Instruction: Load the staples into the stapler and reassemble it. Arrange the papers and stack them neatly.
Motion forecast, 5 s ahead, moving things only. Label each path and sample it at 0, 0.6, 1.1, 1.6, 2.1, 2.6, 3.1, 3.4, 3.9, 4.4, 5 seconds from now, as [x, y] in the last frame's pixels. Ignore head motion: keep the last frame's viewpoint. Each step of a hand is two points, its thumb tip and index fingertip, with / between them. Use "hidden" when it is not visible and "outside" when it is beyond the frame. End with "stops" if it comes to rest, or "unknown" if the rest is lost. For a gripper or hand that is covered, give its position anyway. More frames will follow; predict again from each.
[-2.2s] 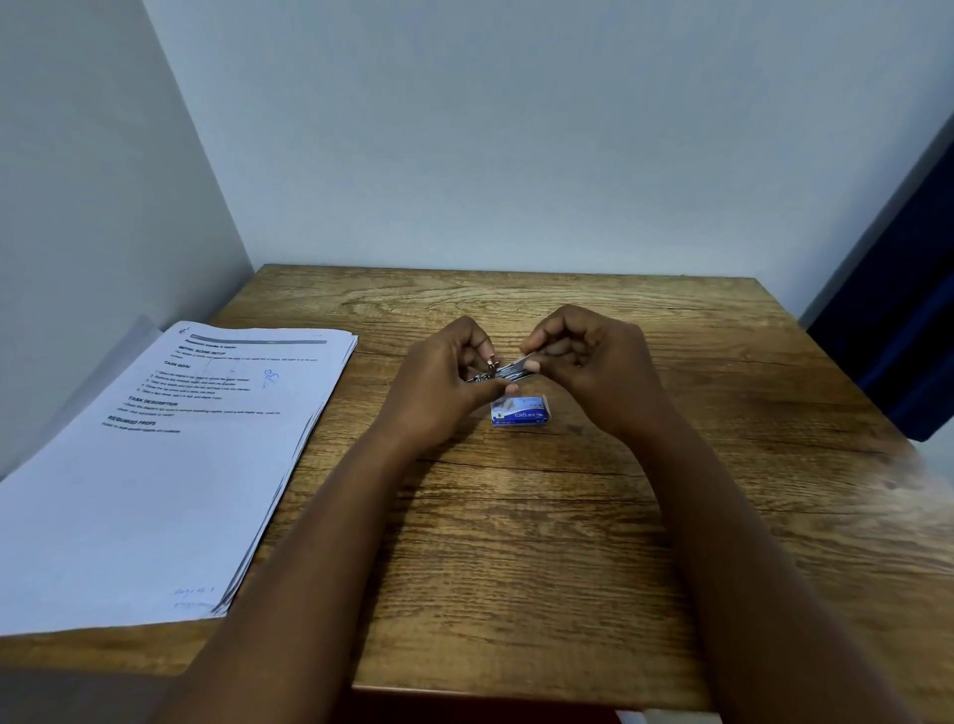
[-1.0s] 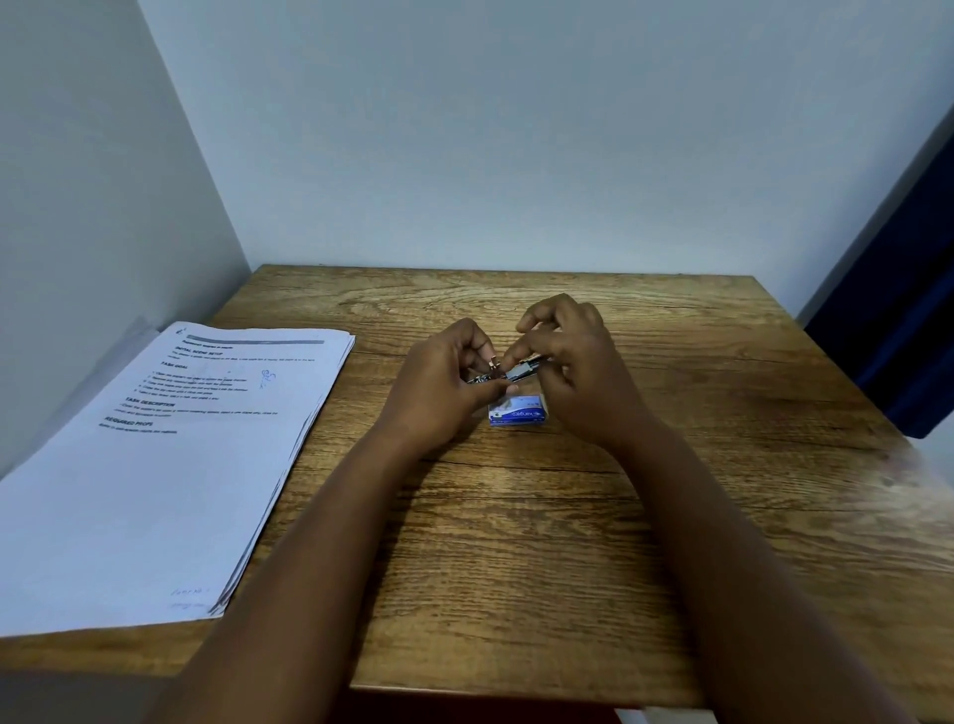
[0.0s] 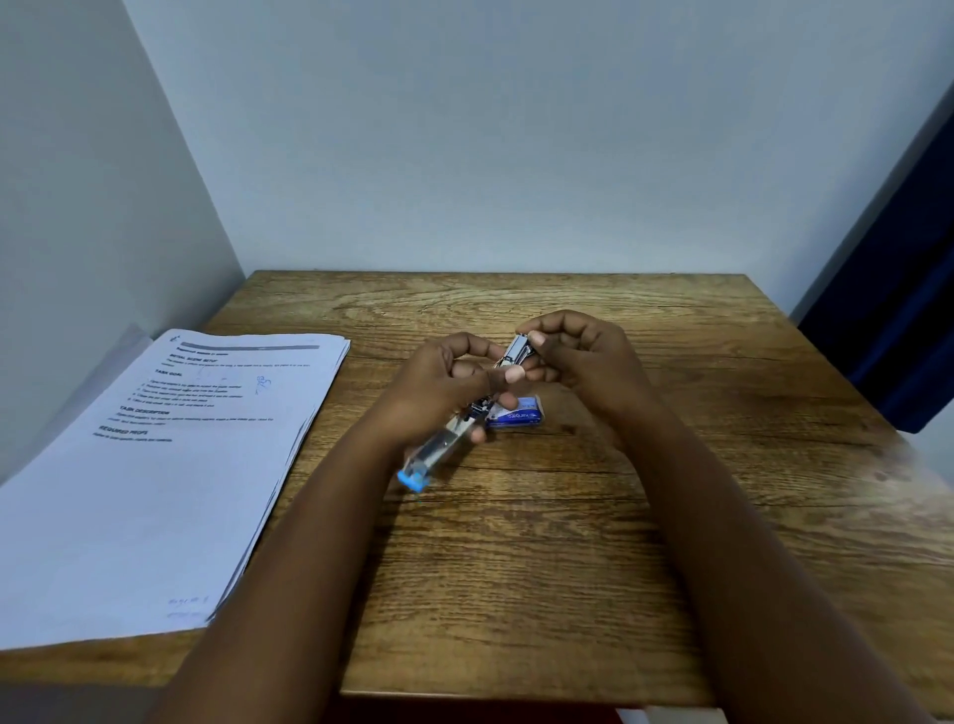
blue and white stapler: [474, 408] [486, 350] [489, 370] [494, 387] [513, 418] [546, 450] [548, 463] [549, 471] stops
small blue staple box: [516, 412] [516, 412] [516, 412] [502, 415] [592, 408] [608, 440] stops
printed white paper sheet: [173, 464] [173, 464] [173, 464] [173, 464] [173, 464] [173, 464] [173, 464] [204, 457] [208, 435] [286, 343] [473, 310]
left hand: [517, 375]/[507, 360] [445, 299]/[489, 370] [495, 334]/[464, 386] [491, 373]/[486, 374] [505, 398]/[497, 392] [539, 424]/[530, 409] [334, 346]/[311, 343] [247, 427]/[191, 383] [245, 431]/[184, 381] [250, 340]/[195, 309] [375, 309]/[373, 301]
right hand: [534, 340]/[522, 336] [520, 345]/[515, 340] [499, 355]/[492, 350] [505, 430]/[501, 358] [574, 422]/[574, 393] [564, 424]/[588, 409] [359, 379]/[388, 368] [235, 437]/[296, 359] [243, 443]/[262, 352] [346, 346]/[369, 272] [548, 303]/[542, 291]

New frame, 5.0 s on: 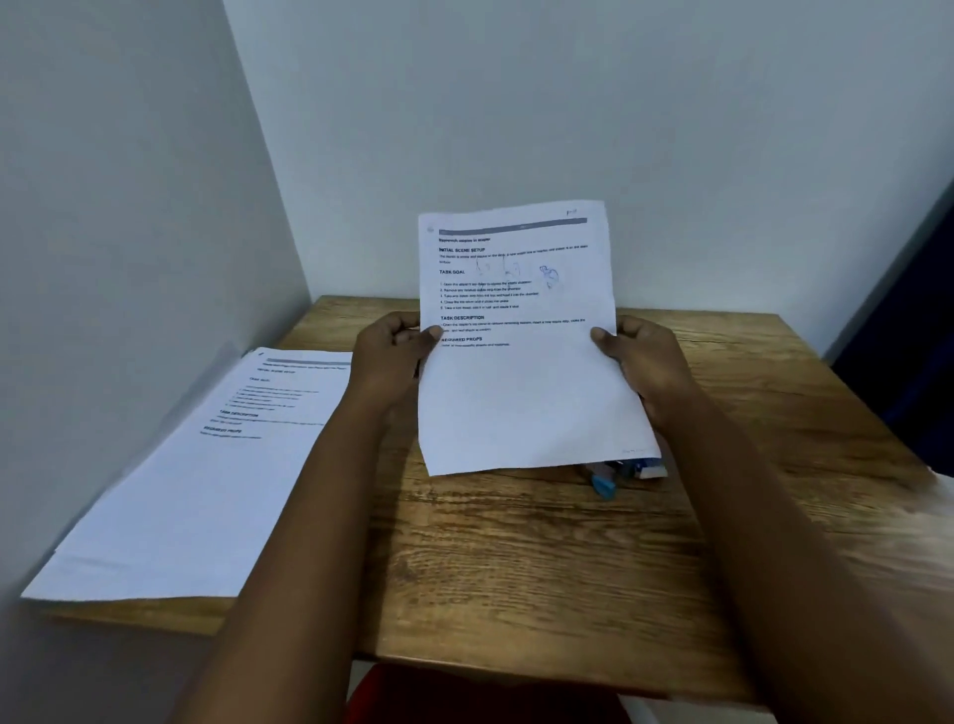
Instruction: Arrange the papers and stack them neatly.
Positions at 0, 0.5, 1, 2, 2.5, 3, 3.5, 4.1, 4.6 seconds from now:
printed white paper sheet: [522, 337] [531, 369] [521, 405] [518, 419] [515, 411] [518, 404] [522, 405] [519, 418] [510, 424]
left hand: [438, 333]/[435, 326] [435, 359]/[445, 349] [421, 347]/[427, 344] [448, 375]/[437, 378] [440, 358]/[424, 349] [443, 363]/[430, 344] [443, 365]/[421, 342] [567, 341]/[527, 357] [579, 357]/[536, 365]
right hand: [590, 334]/[585, 323] [604, 350]/[595, 338] [600, 374]/[592, 371] [626, 382]/[599, 391] [591, 372]/[598, 356] [595, 367]/[597, 351] [597, 369]/[587, 356] [585, 370]/[579, 353] [579, 352]/[578, 359]

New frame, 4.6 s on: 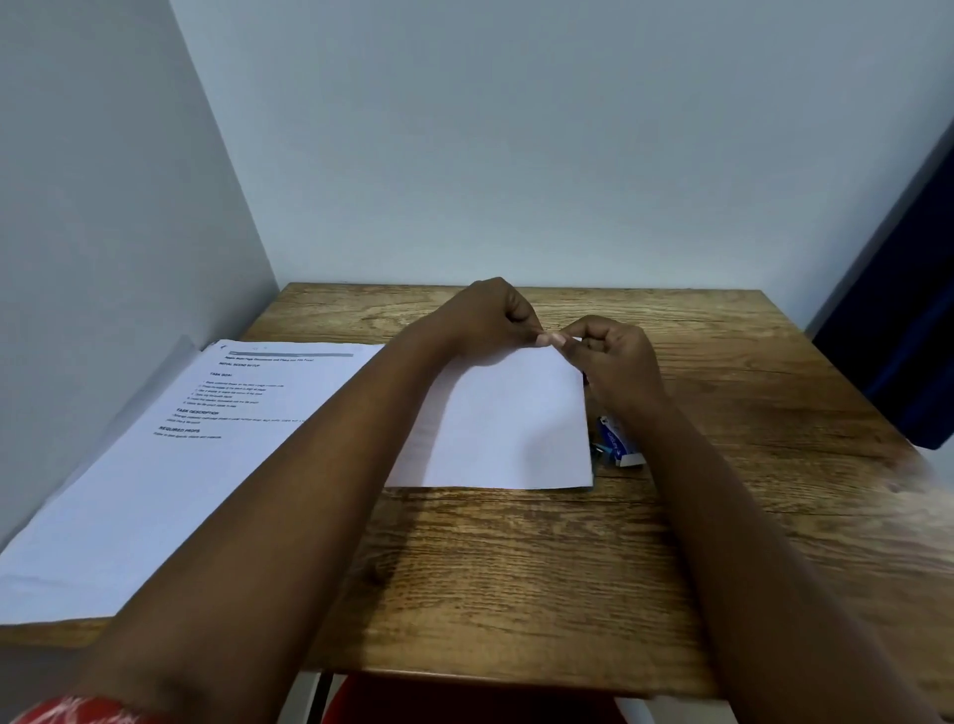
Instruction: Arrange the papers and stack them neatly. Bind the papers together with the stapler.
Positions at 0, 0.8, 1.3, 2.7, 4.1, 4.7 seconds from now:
blue and white stapler: [601, 451] [601, 451] [601, 451] [601, 451] [601, 451] [518, 359]
printed white paper sheet: [484, 413] [513, 406] [518, 388] [543, 322] [491, 279] [462, 256]
left hand: [555, 341]/[509, 351] [434, 341]/[431, 347] [430, 317]/[434, 317] [512, 377]/[500, 341] [458, 360]/[454, 305] [444, 347]/[424, 293]
right hand: [555, 336]/[554, 343] [581, 328]/[581, 336] [601, 321]/[598, 333] [534, 358]/[587, 313] [544, 377]/[569, 347] [544, 353]/[554, 355]

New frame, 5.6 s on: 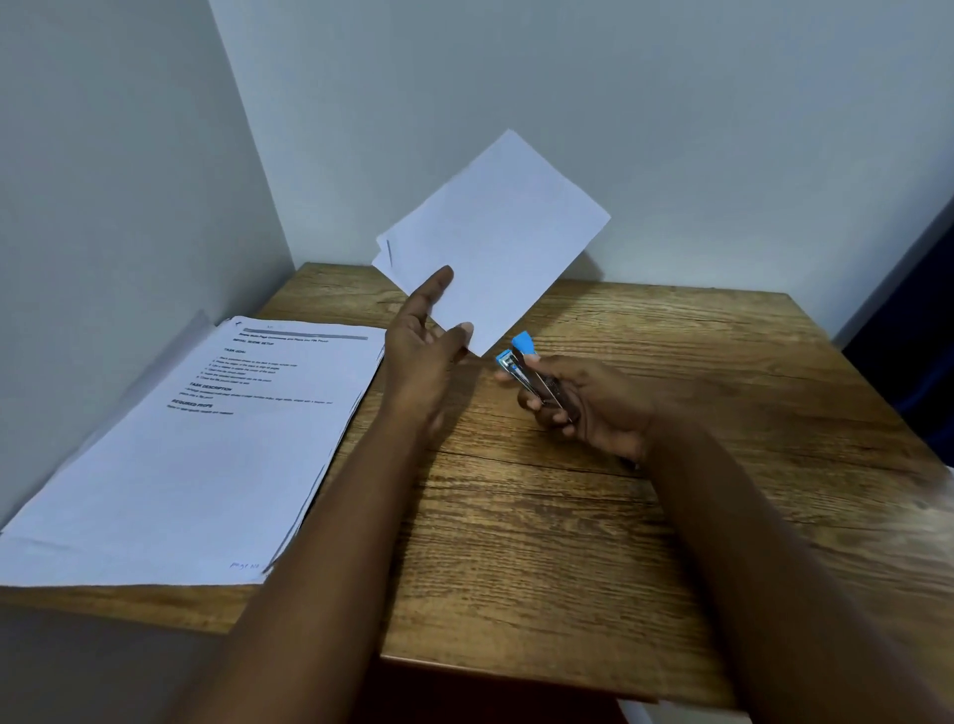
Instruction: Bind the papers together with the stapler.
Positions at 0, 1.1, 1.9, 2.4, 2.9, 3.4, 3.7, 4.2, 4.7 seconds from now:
blue and white stapler: [537, 379] [539, 382] [570, 357] [666, 348] [663, 349] [565, 374] [542, 386] [551, 381] [554, 382]
printed white paper sheet: [492, 242] [519, 250] [506, 240] [610, 304] [591, 327] [492, 294] [505, 300] stops
left hand: [470, 331]/[452, 274] [489, 332]/[470, 276] [487, 330]/[466, 274] [506, 362]/[546, 336] [519, 342]/[508, 372] [489, 332]/[483, 300] [496, 334]/[491, 300] stops
right hand: [524, 354]/[492, 379] [518, 345]/[506, 367] [564, 318]/[547, 338] [626, 318]/[658, 312] [624, 317]/[635, 315] [573, 314]/[522, 358] [531, 327]/[504, 369] [533, 326]/[516, 357] [537, 329]/[521, 350]

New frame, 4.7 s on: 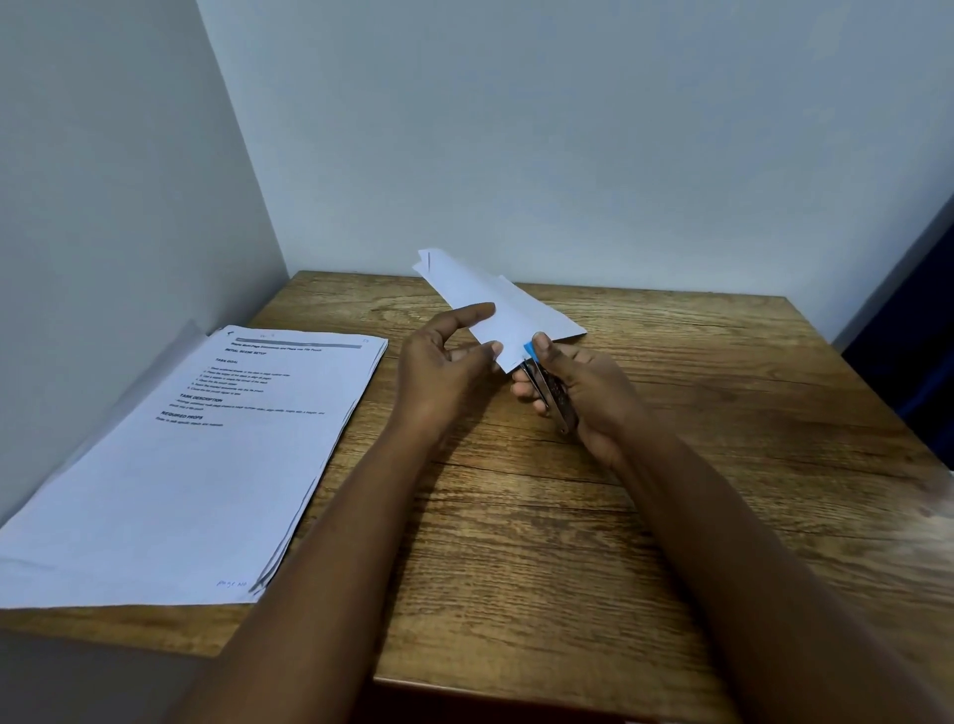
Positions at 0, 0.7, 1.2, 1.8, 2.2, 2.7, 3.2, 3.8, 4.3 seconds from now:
blue and white stapler: [550, 390] [610, 376] [638, 362] [608, 370] [548, 387] [544, 383] [547, 383] [526, 386] [544, 441]
printed white paper sheet: [502, 306] [533, 305] [596, 308] [561, 326] [515, 323] [501, 313] [498, 312] [483, 310] [492, 309]
left hand: [497, 343]/[490, 305] [500, 348]/[502, 306] [514, 336]/[519, 350] [466, 299]/[491, 336] [491, 353]/[481, 320] [491, 350]/[475, 300] [495, 348]/[477, 296] [484, 342]/[468, 291] [491, 340]/[475, 289]
right hand: [532, 336]/[516, 358] [590, 306]/[591, 319] [601, 325]/[630, 318] [614, 292]/[594, 324] [532, 366]/[521, 368] [535, 340]/[514, 357] [532, 346]/[519, 360] [511, 401]/[510, 379] [523, 379]/[561, 389]

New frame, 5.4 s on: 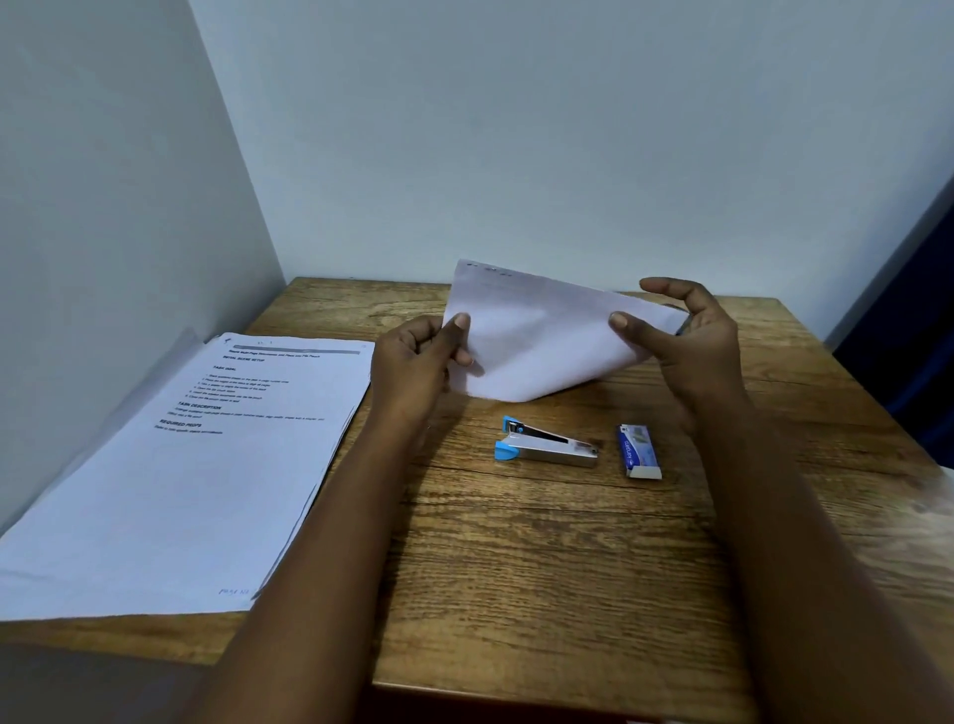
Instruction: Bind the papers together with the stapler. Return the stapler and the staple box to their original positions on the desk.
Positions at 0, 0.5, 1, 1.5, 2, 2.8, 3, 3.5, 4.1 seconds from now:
blue and white stapler: [544, 445] [544, 445] [544, 445] [544, 445] [544, 445] [544, 445] [544, 445] [540, 442] [578, 364]
printed white paper sheet: [546, 328] [523, 299] [533, 322] [528, 354] [522, 321] [508, 318] stops
left hand: [461, 312]/[464, 348] [502, 341]/[505, 326] [486, 320]/[453, 284] [452, 341]/[414, 301] [447, 328]/[449, 298] [474, 321]/[442, 309] [477, 307]/[438, 277] [540, 461]/[529, 412] [570, 370]/[543, 330]
right hand: [616, 316]/[649, 282] [522, 364]/[524, 314] [594, 322]/[586, 294] [605, 326]/[608, 312] [594, 319]/[588, 299] [566, 319]/[569, 308] [569, 311]/[573, 297] [562, 449]/[559, 418] [595, 394]/[599, 378]

